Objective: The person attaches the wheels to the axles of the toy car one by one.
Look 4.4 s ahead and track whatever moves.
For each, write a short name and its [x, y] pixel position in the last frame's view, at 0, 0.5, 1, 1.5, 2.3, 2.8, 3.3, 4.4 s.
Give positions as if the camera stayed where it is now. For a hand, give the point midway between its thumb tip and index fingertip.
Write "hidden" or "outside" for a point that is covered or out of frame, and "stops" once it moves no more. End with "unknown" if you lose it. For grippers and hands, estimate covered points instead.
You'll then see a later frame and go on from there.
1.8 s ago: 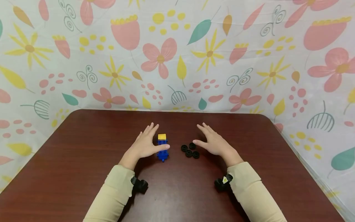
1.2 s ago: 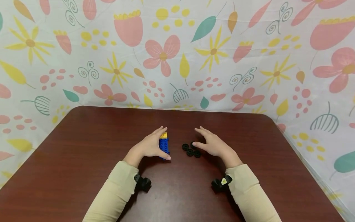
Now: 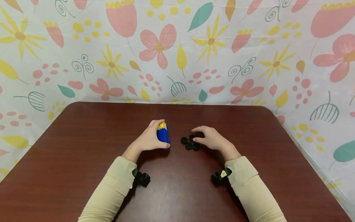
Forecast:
blue and yellow toy car: [163, 135] [166, 135] [169, 137] [170, 138] [171, 138] [171, 138] [175, 139] [177, 138]
black toy wheel: [192, 138] [192, 138] [192, 138] [193, 137] [194, 132] [194, 130] [195, 126] [190, 124]
left hand: [173, 132] [174, 132] [177, 133] [177, 134] [178, 134] [178, 134] [181, 136] [183, 134]
right hand: [198, 135] [197, 137] [196, 138] [197, 138] [197, 131] [199, 129] [198, 126] [198, 125]

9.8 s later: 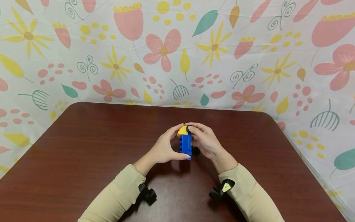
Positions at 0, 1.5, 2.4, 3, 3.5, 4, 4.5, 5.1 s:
blue and yellow toy car: [185, 142] [180, 139] [176, 137] [175, 137] [175, 137] [176, 138] [175, 138] hidden
black toy wheel: [189, 129] [182, 127] [176, 126] [177, 126] [178, 127] [178, 127] [178, 127] hidden
black toy wheel: hidden [186, 144] [186, 144] [186, 144] [185, 143] [185, 143] [188, 140] [189, 137]
left hand: [192, 139] [186, 135] [184, 134] stops
right hand: [193, 126] [194, 132] [194, 136] [190, 140] [188, 143] [189, 144] [191, 140] [192, 137]

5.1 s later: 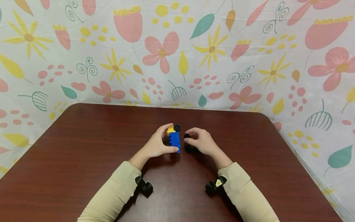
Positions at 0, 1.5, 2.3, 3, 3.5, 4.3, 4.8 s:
black toy wheel: [187, 136] [183, 132] [178, 139] stops
right hand: [190, 136] [191, 135] [184, 138] [185, 136] stops

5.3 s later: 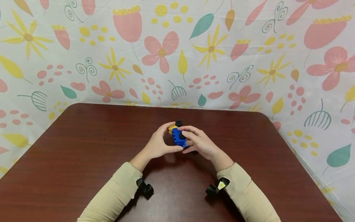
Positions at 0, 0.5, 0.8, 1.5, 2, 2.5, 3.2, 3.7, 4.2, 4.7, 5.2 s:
blue and yellow toy car: [178, 136] [180, 137] [180, 137] [177, 133] [175, 135] stops
black toy wheel: [179, 123] [180, 124] [180, 126] [181, 132] [181, 137] [179, 139] [178, 145] stops
black toy wheel: [183, 135] [184, 134] [184, 132] [180, 126] [178, 124] [174, 124] [173, 128] [174, 131] [177, 132] stops
left hand: [184, 134] [187, 137] [186, 139] [182, 133] [178, 128] [175, 125] [171, 124] [171, 126] [177, 130] stops
right hand: [186, 130] [188, 129] [189, 128] [190, 129] [191, 131] [191, 137] [191, 139] [191, 140] [191, 143] [191, 144] [191, 147]

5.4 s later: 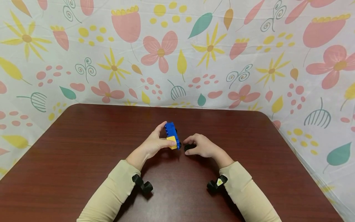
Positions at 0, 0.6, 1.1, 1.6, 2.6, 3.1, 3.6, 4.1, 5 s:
blue and yellow toy car: [172, 136] [173, 136] [174, 138] [175, 139] [179, 142] [180, 143] [182, 144] stops
black toy wheel: [187, 147] [188, 146] [188, 137] [190, 131] [186, 129] [185, 130] [185, 131] [186, 132] [188, 131]
left hand: [177, 131] [178, 132] [179, 134] [181, 135] [185, 138] [186, 138] [188, 140] stops
right hand: [190, 148] [191, 146] [191, 137] [193, 131] [193, 130] [190, 130] [192, 128] stops

